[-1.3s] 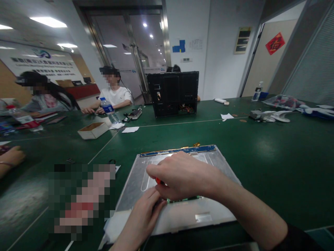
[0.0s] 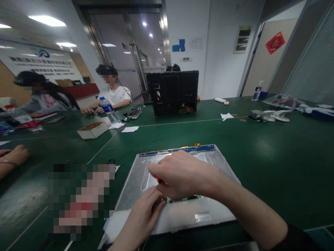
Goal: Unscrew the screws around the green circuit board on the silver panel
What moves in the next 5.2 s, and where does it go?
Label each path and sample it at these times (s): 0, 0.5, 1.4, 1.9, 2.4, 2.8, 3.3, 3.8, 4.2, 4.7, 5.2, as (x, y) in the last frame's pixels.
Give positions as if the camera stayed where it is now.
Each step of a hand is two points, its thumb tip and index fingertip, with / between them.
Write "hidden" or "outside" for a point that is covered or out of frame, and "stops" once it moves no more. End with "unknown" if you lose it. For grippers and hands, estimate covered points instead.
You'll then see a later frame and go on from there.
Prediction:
orange and black screwdriver: (160, 181) (161, 180) (162, 182) (161, 180) (164, 174) (197, 144) (208, 147) (207, 146) (209, 147) (208, 147) (208, 138)
left hand: (163, 201)/(169, 202) (163, 202)/(167, 202) (163, 201)/(167, 203) (161, 201)/(166, 204) (163, 203)/(166, 203) (157, 186)/(161, 184) (161, 169)/(163, 170) (173, 163)/(174, 166) (191, 171)/(194, 174) (190, 172)/(194, 177) (192, 173)/(194, 177)
right hand: (163, 185)/(162, 182) (161, 184)/(160, 180) (160, 188)/(161, 181) (159, 185)/(162, 179) (160, 181)/(163, 174) (195, 148)/(198, 144) (206, 148)/(205, 144) (205, 147)/(206, 143) (207, 146)/(208, 143) (206, 146)/(208, 143) (207, 134)/(209, 131)

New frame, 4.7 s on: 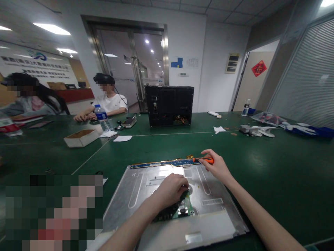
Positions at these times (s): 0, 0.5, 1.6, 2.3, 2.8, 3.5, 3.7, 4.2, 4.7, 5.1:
orange and black screwdriver: (202, 160) (202, 151) (193, 165) stops
right hand: (200, 159)/(201, 156) (200, 148)/(203, 145) (192, 167)/(193, 153) (189, 168)/(191, 154) (191, 170)/(190, 155) stops

